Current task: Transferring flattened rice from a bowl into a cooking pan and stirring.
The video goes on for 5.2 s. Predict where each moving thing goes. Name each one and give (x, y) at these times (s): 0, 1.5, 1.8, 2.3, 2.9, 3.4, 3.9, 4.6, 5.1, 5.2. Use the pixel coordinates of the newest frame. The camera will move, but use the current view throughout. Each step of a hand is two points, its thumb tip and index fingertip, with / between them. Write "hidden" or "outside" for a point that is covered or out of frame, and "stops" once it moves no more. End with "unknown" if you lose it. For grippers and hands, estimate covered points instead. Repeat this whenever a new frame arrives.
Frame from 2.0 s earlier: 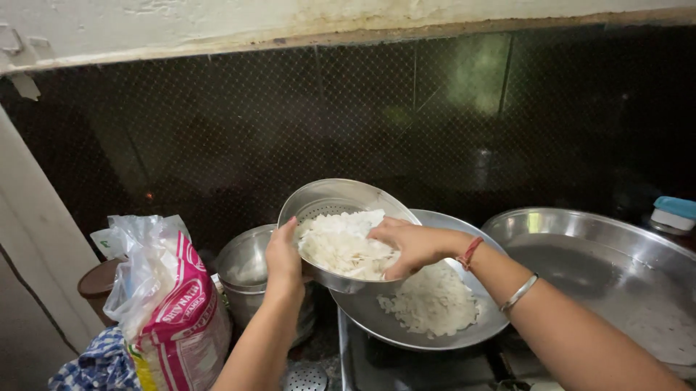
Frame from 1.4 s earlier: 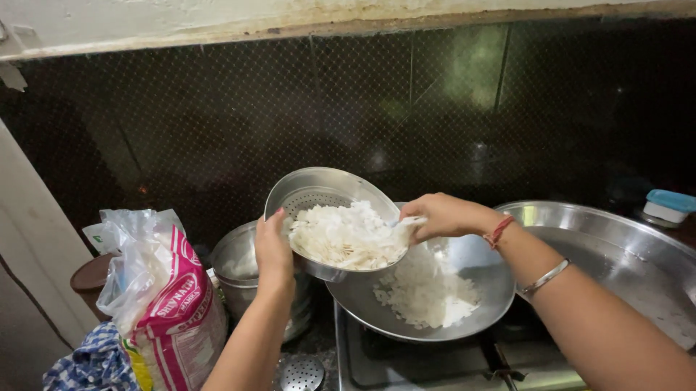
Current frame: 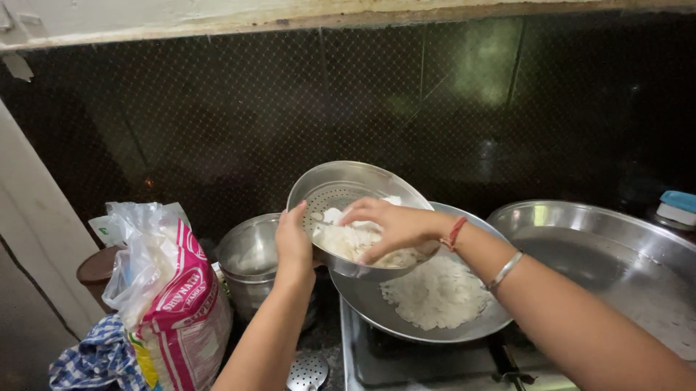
round steel sieve bowl: (362, 220) (328, 216) (323, 212) (322, 210) (367, 223) (347, 216) (351, 207) (329, 203) (338, 212) (342, 215)
white flattened rice: (361, 239) (357, 233) (351, 229) (350, 228) (386, 255) (382, 238) (384, 244) (379, 231) (382, 245) (386, 250)
left hand: (299, 205)/(308, 202) (271, 211)/(275, 202) (266, 212)/(271, 202) (265, 211)/(270, 202) (309, 211)/(317, 205) (292, 204)/(301, 202) (304, 198)/(297, 177) (281, 199)/(269, 179) (289, 206)/(283, 180) (295, 208)/(288, 181)
right hand: (364, 266)/(339, 227) (424, 226)/(410, 214) (414, 220)/(422, 211) (411, 225)/(407, 206) (341, 248)/(325, 201) (391, 268)/(375, 247) (400, 253)/(381, 226) (407, 228)/(413, 206) (413, 224)/(412, 205) (408, 228)/(413, 210)

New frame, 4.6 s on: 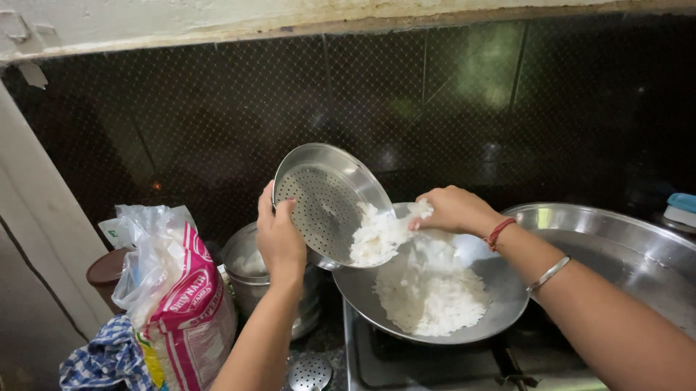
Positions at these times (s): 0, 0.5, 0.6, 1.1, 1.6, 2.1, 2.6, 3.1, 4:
round steel sieve bowl: (334, 205) (342, 214) (347, 217) (353, 201) (377, 189) (388, 193) (376, 183) (357, 199) (310, 259)
white flattened rice: (383, 234) (385, 247) (389, 252) (413, 279) (427, 293) stops
left hand: (286, 201)/(275, 182) (295, 208)/(289, 183) (300, 210)/(294, 184) (312, 210)/(299, 165) (344, 216)/(327, 155) (356, 226)/(340, 164) (337, 226)/(315, 164) (316, 238)/(293, 186) (244, 287)/(253, 275)
right hand: (411, 230)/(417, 209) (417, 227)/(416, 208) (412, 231)/(417, 212) (368, 231)/(378, 194) (379, 253)/(380, 250) (408, 256)/(412, 250) (407, 246)/(390, 200) (425, 279)/(379, 261) (432, 287)/(447, 243)

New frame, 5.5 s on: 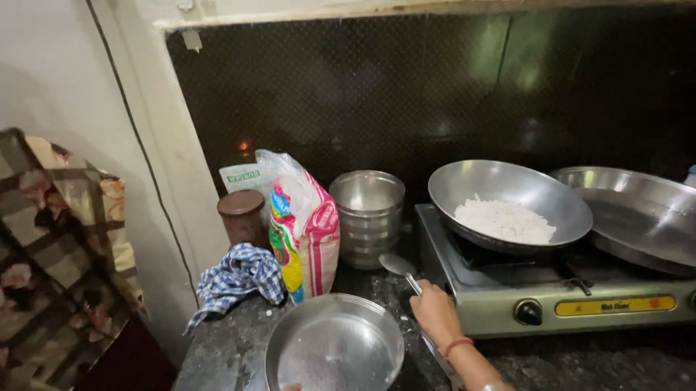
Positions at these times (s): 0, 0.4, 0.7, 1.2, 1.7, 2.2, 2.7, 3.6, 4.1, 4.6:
steel skimmer spoon: (398, 265) (390, 233) (394, 234) (394, 220) (374, 217) (369, 216) (371, 199) (376, 160) (364, 135) (357, 118)
blue and white checked cloth: (237, 280) (237, 280) (237, 280) (237, 280) (227, 277) (255, 252) (383, 209) (391, 201) (356, 172) (368, 182)
right hand: (418, 296)/(420, 285) (417, 273)/(405, 269) (420, 270)/(410, 269) (418, 254)/(408, 253) (402, 250)/(391, 250) (393, 248)/(382, 248) (408, 248)/(400, 244) (403, 206)/(397, 195) (390, 137)/(376, 127) (372, 120)/(366, 112)

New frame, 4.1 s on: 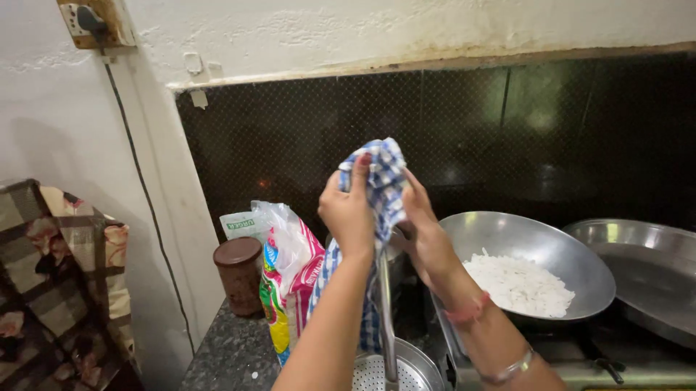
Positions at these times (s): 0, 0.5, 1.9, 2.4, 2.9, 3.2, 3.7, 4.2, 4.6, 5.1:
steel skimmer spoon: (377, 190) (372, 169) (350, 161) (373, 174) (367, 186) (377, 199) (384, 198) (387, 147) (433, 67) (375, 238)
blue and white checked cloth: (367, 234) (378, 246) (375, 262) (371, 277) (369, 286) (367, 281) (377, 291) (376, 300) (401, 320) (334, 228)
left hand: (359, 157)/(360, 179) (364, 170)/(363, 171) (354, 198)/(374, 206) (380, 221)/(380, 217) (379, 233)/(375, 225) (373, 233)/(371, 226) (380, 258)/(369, 251) (380, 284)/(367, 267) (392, 309)/(380, 289) (366, 215)/(347, 180)
right hand: (409, 191)/(394, 178) (390, 170)/(384, 160) (403, 251)/(393, 251) (399, 208)/(387, 196) (389, 216)/(383, 202) (392, 220)/(387, 217) (398, 212)/(399, 218) (392, 204)/(383, 211) (422, 169)/(408, 183) (382, 260)/(384, 266)

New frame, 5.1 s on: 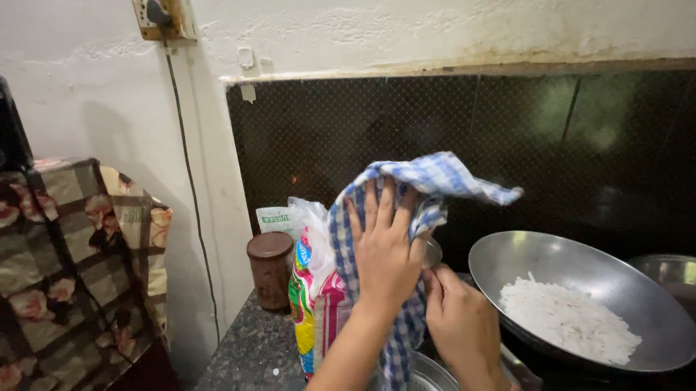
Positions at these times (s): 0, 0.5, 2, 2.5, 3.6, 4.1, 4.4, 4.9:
steel skimmer spoon: (424, 248) (423, 208) (416, 202) (442, 223) (427, 225) (470, 169) (469, 164) (432, 133)
blue and white checked cloth: (394, 234) (402, 273) (417, 266) (426, 274) (417, 278) (427, 326) (427, 329) (425, 320)
left hand: (421, 223)/(403, 183) (409, 172)/(396, 190) (426, 233)/(428, 259) (442, 257)/(440, 256) (425, 265)/(429, 252) (442, 330)/(445, 308) (441, 329)/(442, 309) (432, 302)/(438, 287)
right hand: (431, 272)/(432, 279) (449, 273)/(469, 294) (434, 289)/(423, 292) (445, 215)/(439, 210) (459, 206)/(431, 212) (508, 150)/(487, 147) (488, 156)/(469, 153) (435, 222)/(419, 226)

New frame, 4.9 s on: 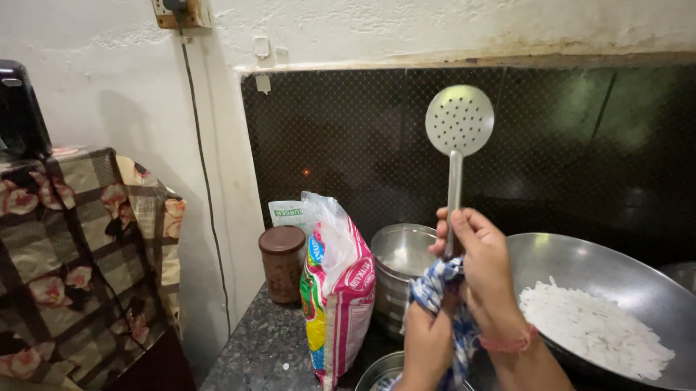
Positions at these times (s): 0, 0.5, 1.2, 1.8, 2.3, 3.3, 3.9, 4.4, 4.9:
steel skimmer spoon: (459, 121) (421, 160) (427, 192) (420, 205) (425, 211) (433, 227) (427, 213) (419, 222) (426, 219)
blue and white checked cloth: (444, 310) (427, 285) (426, 262) (421, 280) (405, 283) (420, 265) (434, 278) (424, 284) (420, 290)
left hand: (452, 292)/(458, 278) (430, 256)/(442, 252) (428, 214)/(429, 208) (422, 199)/(425, 203) (440, 224)/(431, 225) (399, 177)/(399, 199) (434, 215)/(429, 210) (432, 230)/(419, 221) (437, 229)/(428, 226)
right hand: (458, 212)/(441, 216) (452, 245)/(444, 237) (442, 292)/(447, 258) (444, 305)/(446, 274) (456, 301)/(456, 275) (462, 312)/(465, 290) (457, 312)/(455, 289) (451, 312)/(449, 295) (460, 306)/(464, 288)

